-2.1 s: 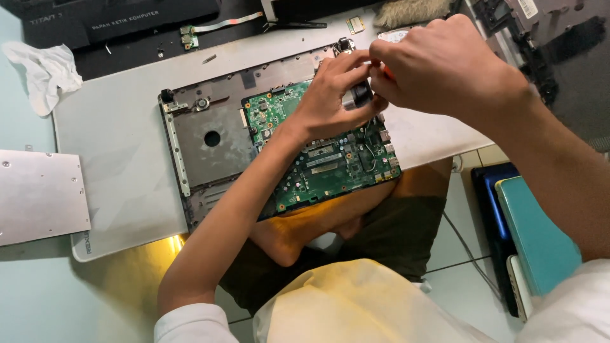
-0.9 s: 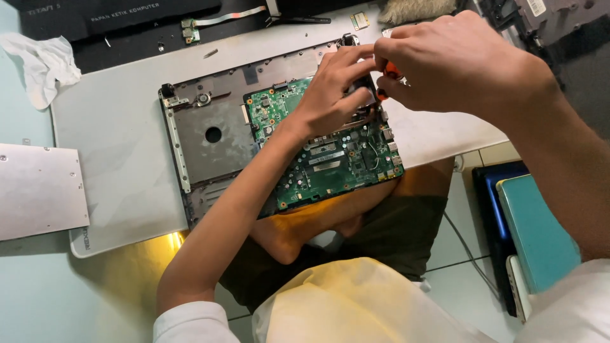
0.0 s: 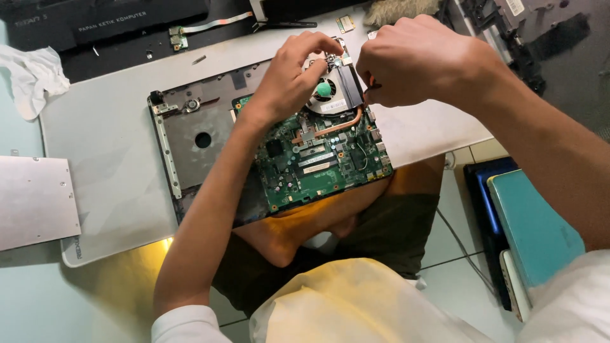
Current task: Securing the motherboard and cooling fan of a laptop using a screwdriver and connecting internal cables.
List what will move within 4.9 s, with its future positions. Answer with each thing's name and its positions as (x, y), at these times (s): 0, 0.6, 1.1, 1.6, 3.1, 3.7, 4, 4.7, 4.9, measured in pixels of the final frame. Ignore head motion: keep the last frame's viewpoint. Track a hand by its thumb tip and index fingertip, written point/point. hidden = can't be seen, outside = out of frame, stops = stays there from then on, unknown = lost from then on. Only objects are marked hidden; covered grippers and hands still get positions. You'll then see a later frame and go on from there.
orange and black screwdriver: (372, 83) (411, 54) (384, 34) (361, 15) (334, 45) (334, 41) outside outside outside
left hand: (323, 69)/(339, 57) (324, 105)/(328, 69) (316, 101)/(321, 74) (321, 104)/(315, 81) (286, 58)/(285, 55) (278, 57)/(276, 55) (262, 47)/(260, 46) outside outside
right hand: (379, 91)/(391, 84) (406, 69)/(410, 49) unknown

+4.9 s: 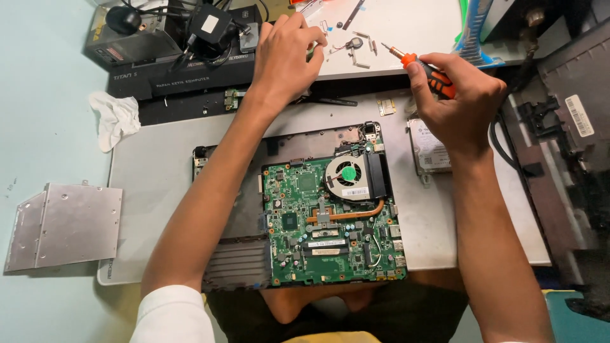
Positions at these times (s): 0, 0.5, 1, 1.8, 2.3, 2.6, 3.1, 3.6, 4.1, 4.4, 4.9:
orange and black screwdriver: (424, 71) (428, 68) (428, 68) (394, 102) (391, 103) (389, 105) (389, 106) (384, 106) (474, 42) (453, 52) (396, 98)
left hand: (318, 45)/(320, 48) (347, 47)/(348, 48) (343, 51)/(339, 52) (334, 105)/(337, 111) (330, 103)/(333, 111) (331, 103)/(334, 112) (331, 103)/(333, 114) (328, 98)/(330, 106) (285, 112)/(276, 114) (204, 85)/(204, 99) (203, 96)/(206, 102)
right hand: (414, 61)/(422, 57) (418, 57)/(427, 55) (417, 57)/(425, 55) (382, 105)/(387, 96) (381, 107)/(386, 98) (380, 106)/(384, 97) (379, 107)/(382, 99) (371, 110)/(377, 98) (478, 32)/(475, 34) (445, 64)/(459, 39) (390, 107)/(391, 86)

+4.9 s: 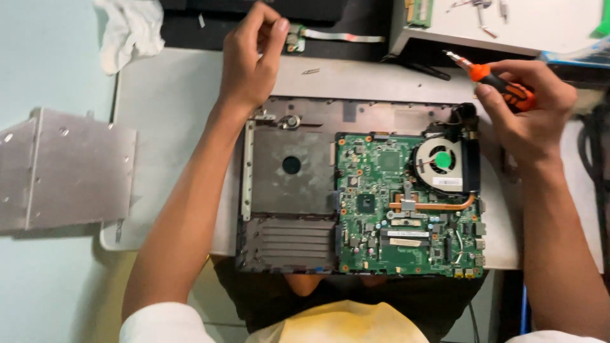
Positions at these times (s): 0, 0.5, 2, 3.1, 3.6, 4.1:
orange and black screwdriver: (494, 82) (496, 45) (477, 81) (516, 62) (560, 54) (584, 53)
left hand: (284, 25)/(282, 34) (251, 29)/(256, 51) (262, 38)/(262, 18) (457, 62)/(487, 18) (465, 4)/outside unknown
right hand: (482, 90)/(495, 68) (490, 68)/(488, 61) (467, 86)/(480, 65) (505, 70)/(523, 49) (549, 52)/(570, 33) (567, 31)/(581, 64)

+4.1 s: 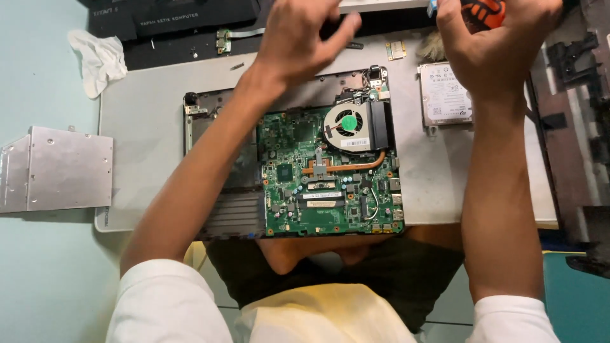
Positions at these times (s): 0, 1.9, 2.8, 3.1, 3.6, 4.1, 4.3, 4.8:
orange and black screwdriver: (472, 6) hidden (366, 122) (362, 128) (313, 133) (313, 125) stops
right hand: outside/(472, 18) (464, 3)/(469, 22) (368, 121)/(371, 107) (368, 132)/(367, 114) (307, 141)/(331, 122) (289, 126)/(313, 104) (282, 124)/(308, 100) (304, 133)/(347, 113)

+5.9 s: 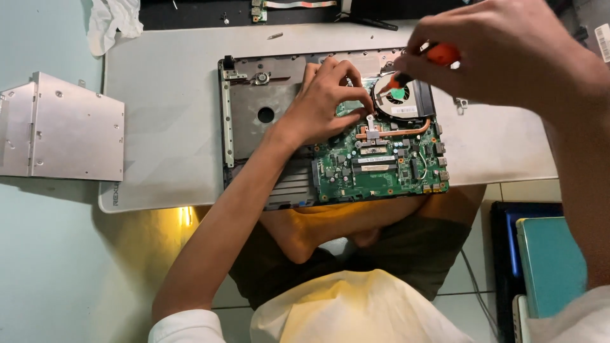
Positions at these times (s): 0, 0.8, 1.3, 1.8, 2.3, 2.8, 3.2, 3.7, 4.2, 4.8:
orange and black screwdriver: (417, 69) (466, 71) (459, 79) (454, 82) (451, 84) (451, 84) (451, 85) (453, 85) (453, 93) (410, 115)
left hand: (365, 115)/(366, 112) (355, 118)/(360, 113) (356, 117)/(363, 113) (357, 118)/(364, 114) (356, 118)/(363, 114) (352, 123)/(359, 117) (358, 117)/(361, 114) stops
right hand: (408, 62)/(429, 50) (485, 46)/(484, 56) (470, 54)/(473, 65) (464, 58)/(464, 68) (461, 60)/(461, 69) (460, 62)/(461, 72) (460, 62)/(460, 72) (465, 62)/(466, 71) (451, 89)/(464, 80) (404, 113)/(420, 105)

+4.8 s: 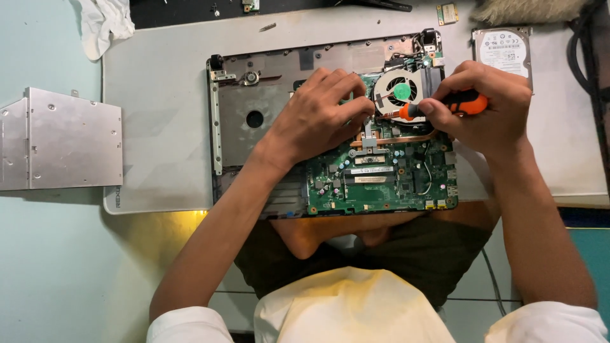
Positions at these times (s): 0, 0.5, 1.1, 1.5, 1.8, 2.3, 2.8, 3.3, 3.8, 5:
orange and black screwdriver: (429, 109) (426, 112) (425, 115) (426, 116) (423, 117) (422, 118) stops
right hand: (422, 105)/(442, 97) (417, 111)/(436, 104) (416, 113)/(436, 107) (417, 115)/(437, 107) (413, 115)/(432, 108) (413, 116)/(432, 109) (412, 117)/(430, 109) (415, 116)/(434, 109) (415, 117)/(434, 109) (412, 118)/(429, 112)

